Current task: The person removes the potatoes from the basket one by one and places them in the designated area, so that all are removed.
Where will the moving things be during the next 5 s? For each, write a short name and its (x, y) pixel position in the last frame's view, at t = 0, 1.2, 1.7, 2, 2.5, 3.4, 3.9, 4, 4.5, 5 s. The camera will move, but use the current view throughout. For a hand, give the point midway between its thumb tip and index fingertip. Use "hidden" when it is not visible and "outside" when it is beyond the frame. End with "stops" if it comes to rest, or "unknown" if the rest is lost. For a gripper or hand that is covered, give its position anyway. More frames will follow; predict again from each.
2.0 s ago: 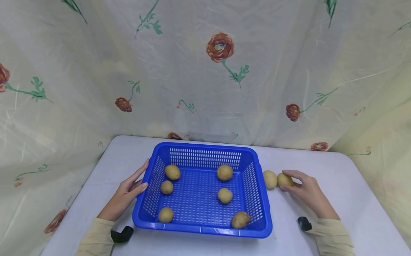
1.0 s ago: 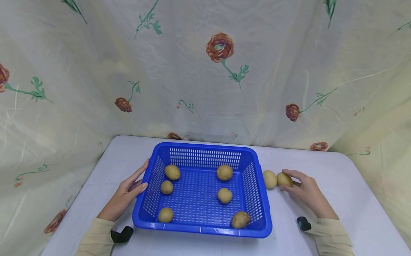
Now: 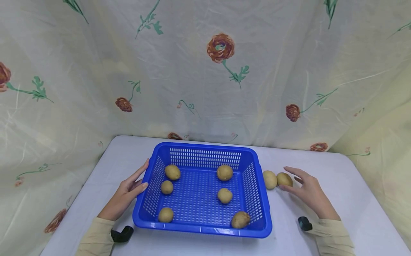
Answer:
right hand: (281, 173) (272, 165) (258, 160) (245, 160) (236, 158) (228, 162) (226, 167) (226, 167) (226, 171) (224, 172)

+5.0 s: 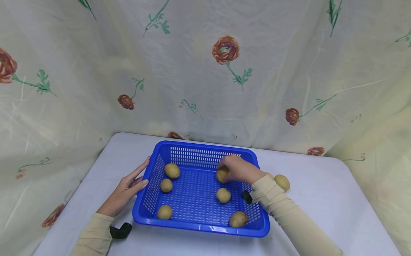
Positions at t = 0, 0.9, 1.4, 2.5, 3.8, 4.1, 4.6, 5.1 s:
large round yellow potato: (223, 175) (223, 176) (223, 175) (222, 171) (243, 163) (249, 162) (260, 163) (272, 167)
right hand: (223, 172) (223, 174) (223, 174) (222, 170) (243, 160) (249, 160) (260, 160) (270, 163)

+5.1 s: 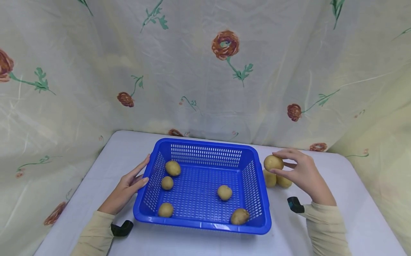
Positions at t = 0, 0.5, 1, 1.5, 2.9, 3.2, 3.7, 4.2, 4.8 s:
large round yellow potato: (274, 164) (282, 170) (289, 175) (296, 177) (302, 182) stops
right hand: (271, 160) (280, 165) (287, 169) (293, 171) (299, 175) (298, 176) (297, 175) (297, 176) (300, 173)

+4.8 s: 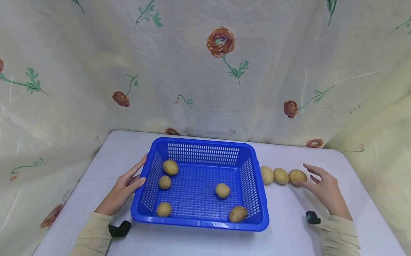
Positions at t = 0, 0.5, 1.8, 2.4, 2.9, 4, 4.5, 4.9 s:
right hand: (297, 169) (297, 164) (253, 163) (236, 170) (227, 173) (222, 187) stops

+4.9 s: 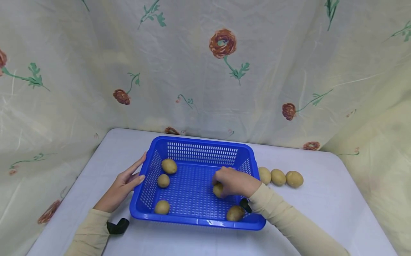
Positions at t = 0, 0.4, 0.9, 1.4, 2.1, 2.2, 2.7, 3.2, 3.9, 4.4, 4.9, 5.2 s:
small round yellow potato: (219, 189) (217, 189) (216, 185) (218, 182) (224, 175) (225, 174) (230, 169) (238, 166) (259, 162) (272, 163) (289, 164) (296, 165)
right hand: (221, 187) (218, 186) (217, 183) (219, 180) (226, 173) (227, 173) (232, 169) (240, 165) (262, 160) (274, 162) (288, 162) (296, 164)

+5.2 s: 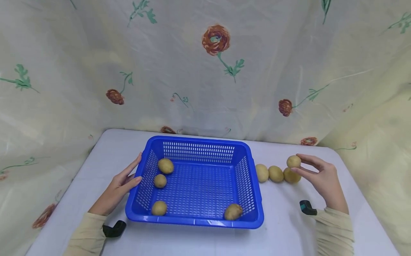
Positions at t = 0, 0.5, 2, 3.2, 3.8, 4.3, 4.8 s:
small round yellow potato: (293, 162) (299, 166) (307, 177) stops
right hand: (293, 160) (298, 163) (304, 173) (303, 172) (303, 172) (304, 170) (302, 163)

